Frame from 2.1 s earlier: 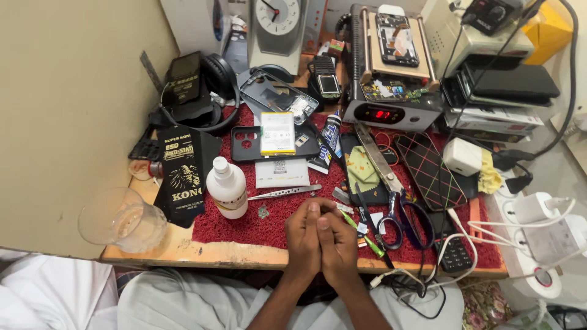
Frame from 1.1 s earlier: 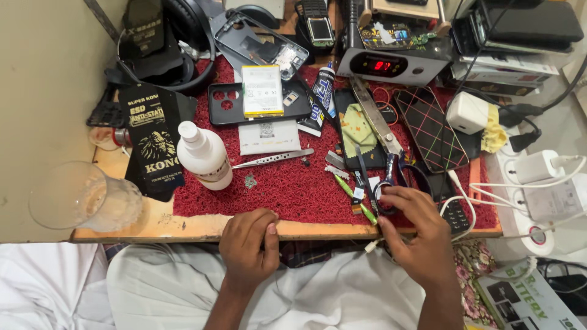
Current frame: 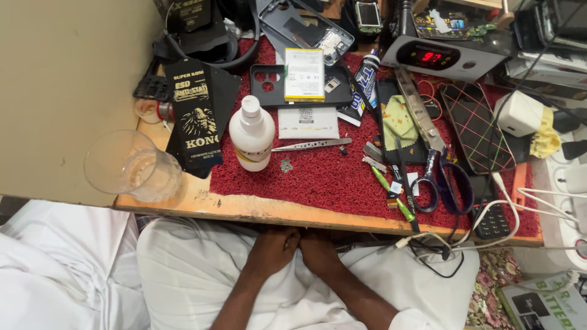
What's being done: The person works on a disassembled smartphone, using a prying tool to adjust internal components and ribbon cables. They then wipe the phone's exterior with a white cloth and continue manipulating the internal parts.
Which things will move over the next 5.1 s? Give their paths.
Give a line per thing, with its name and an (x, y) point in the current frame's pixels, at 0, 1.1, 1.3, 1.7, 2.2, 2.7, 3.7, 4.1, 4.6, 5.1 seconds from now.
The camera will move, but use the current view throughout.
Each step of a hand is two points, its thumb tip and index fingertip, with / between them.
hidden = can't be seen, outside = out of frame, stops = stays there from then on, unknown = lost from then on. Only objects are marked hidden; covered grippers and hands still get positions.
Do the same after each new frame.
white spray bottle: (251, 136) (251, 136) (251, 136) (250, 136) outside (125, 19) (108, 121) stops
clear drinking glass: (135, 168) (135, 168) (135, 168) (135, 168) (135, 168) (135, 168) (123, 196) (311, 283) (450, 286) (308, 248)
left hand: (301, 234)/(303, 225) (313, 234)/(316, 224) (309, 236)/(311, 231) (285, 233)/(289, 230) (281, 239)/(284, 237) (278, 228)/(280, 225) (150, 239)/(135, 227) (190, 219)/(184, 205) (195, 199)/(188, 183) (187, 221)/(188, 213)
right hand: (295, 239)/(290, 227) (340, 235)/(338, 229) (336, 133)/(338, 130) (275, 144)/(249, 92) outside (125, 58)/(118, 8) (101, 235)/(132, 143) outside/(377, 270) outside/(510, 288) (335, 218)/(320, 219)

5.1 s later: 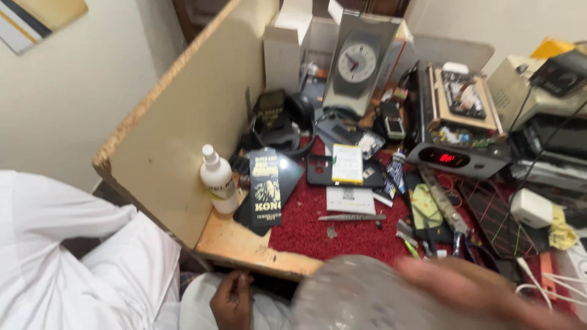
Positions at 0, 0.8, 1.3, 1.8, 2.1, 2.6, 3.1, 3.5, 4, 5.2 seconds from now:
clear drinking glass: (367, 298) (226, 217) (253, 217) stops
orange and black ribbon cable: hidden (431, 252) (444, 251) (458, 249) (466, 248) (487, 242) (502, 191) (374, 201) (385, 204) (385, 204)
thin black plastic strip: (435, 272) (435, 272) (435, 272) (435, 272) (443, 284) (456, 270) stops
left hand: (244, 272)/(244, 265) (241, 234)/(201, 227) (241, 271)/(208, 259) (363, 251)/(365, 240) (397, 247)/(395, 234) (393, 245)/(392, 233) (393, 243)/(391, 233) (358, 221)/(347, 199) (363, 225)/(361, 211) (387, 234)/(390, 223)
right hand: (398, 265)/(380, 269) (209, 249)/(235, 197) (397, 262)/(405, 237) (458, 267)/(459, 258) (470, 257)/(475, 251) (508, 245)/(513, 241) (518, 195)/(527, 194) (389, 229)/(391, 218) (490, 322)/(494, 301) outside/(469, 319)

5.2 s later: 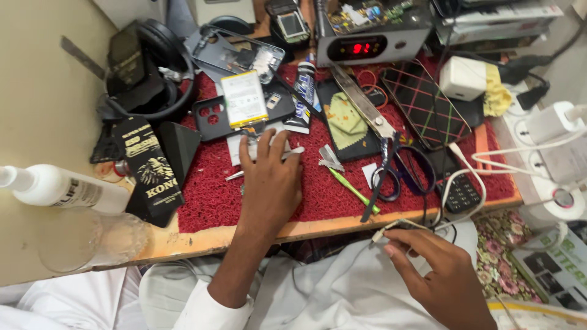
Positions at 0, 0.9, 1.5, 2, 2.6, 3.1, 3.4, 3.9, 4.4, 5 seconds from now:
orange and black ribbon cable: (254, 133) (254, 133) (254, 133) (254, 133) (254, 133) (254, 133) (254, 133) (267, 142) (239, 149) (236, 145)
black phone case: (348, 119) (348, 119) (348, 119) (348, 119) (348, 119) (348, 119) (348, 119) (348, 119) (348, 119) (330, 106)
yellow-green cleaning cloth: (347, 120) (347, 120) (347, 120) (347, 120) (347, 120) (347, 120) (347, 120) (347, 120) (347, 120) (329, 107)
left hand: (296, 171)/(296, 157) (239, 108)/(231, 108) (256, 132)/(247, 135) (283, 155)/(277, 152) (280, 149)/(274, 147) (281, 153)/(275, 149) (279, 155)/(273, 152) (290, 169)/(264, 139) (264, 171)/(242, 151) (260, 170)/(239, 148)
right hand: (389, 251)/(392, 232) (396, 229)/(398, 212) (382, 207)/(384, 198) (347, 180)/(350, 176) (341, 176)/(341, 166) (341, 177)/(343, 165) (334, 176)/(333, 162) (343, 234)/(340, 210) (345, 165)/(345, 154) (321, 146)/(321, 140)

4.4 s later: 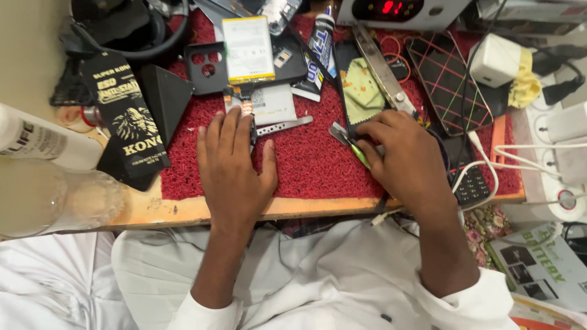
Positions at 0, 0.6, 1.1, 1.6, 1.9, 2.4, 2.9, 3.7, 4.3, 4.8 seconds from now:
orange and black ribbon cable: (248, 115) (244, 110) (245, 112) (247, 138) stops
black phone case: (361, 88) (352, 75) (319, 95) (323, 97) (329, 94) (334, 100) (274, 102) (202, 125) (203, 125) (198, 136)
yellow-green cleaning cloth: (361, 90) (351, 76) (318, 94) (322, 97) (328, 94) (332, 100) (274, 102) (203, 125) (205, 123) (194, 133)
large purple-handled scissors: (404, 104) (404, 104) (404, 104) (394, 101) (408, 97) (409, 100) (408, 105) (403, 100) (395, 106) (390, 117)
thin black plastic strip: (383, 200) hidden hidden (370, 192) (367, 192) (365, 194) (368, 196) (364, 192) (361, 199) (337, 249)
left hand: (269, 143)/(246, 117) (265, 141)/(242, 113) (265, 140)/(242, 111) (320, 151)/(288, 112) (346, 135)/(312, 90) (355, 147)/(319, 97) (286, 144)/(247, 94) (230, 161)/(186, 137) (220, 176)/(216, 148) (315, 233)/(312, 216)
right hand: (362, 145)/(364, 134) (340, 122)/(342, 115) (329, 125)/(332, 107) (381, 105)/(395, 82) (394, 101)/(412, 79) (396, 103)/(407, 93) (395, 103)/(405, 94) (389, 102)/(398, 96) (382, 109)/(390, 98) (431, 174)/(431, 164)

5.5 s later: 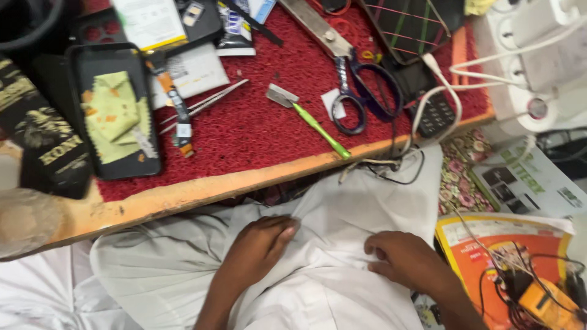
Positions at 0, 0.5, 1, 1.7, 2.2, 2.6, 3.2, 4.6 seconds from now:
thin black plastic strip: (259, 179) (227, 161) (198, 157) (279, 190) (326, 192) (288, 123) (234, 76) hidden
small blue connector with black wire: hidden (379, 285) (374, 229) (489, 283) hidden hidden hidden hidden
disassembled smartphone: hidden hidden hidden hidden hidden outside outside (81, 142)
left hand: (292, 230)/(295, 224) (245, 217)/(267, 210) (219, 209)/(244, 201) (273, 236)/(285, 236) (318, 236)/(313, 243) (283, 154)/(283, 166) (240, 92)/(238, 88) (84, 120)/(123, 54)
right hand: (371, 268)/(370, 252) (385, 283)/(378, 285) (383, 235)/(374, 222) (496, 293)/(492, 281) (358, 212)/(350, 188) (303, 119)/(300, 115) outside (143, 178)/(143, 104)

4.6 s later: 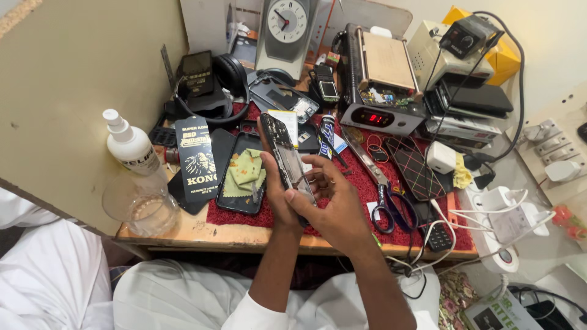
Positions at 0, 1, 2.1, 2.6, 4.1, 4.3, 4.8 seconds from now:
disassembled smartphone: (287, 165) (317, 192) (312, 183) (313, 184) (309, 176) (309, 177) (321, 190)
left hand: (260, 160)/(282, 138) (304, 193)/(283, 154) (255, 170)/(293, 135) (265, 170)/(301, 141) (329, 192)/(285, 144) (327, 190)/(279, 145) (325, 192)/(287, 149)
right hand: (290, 197)/(301, 162) (337, 230)/(346, 177) (346, 214)/(359, 158) (343, 214)/(359, 161) (365, 206)/(360, 153) (365, 205)/(358, 156) (371, 197)/(352, 161)

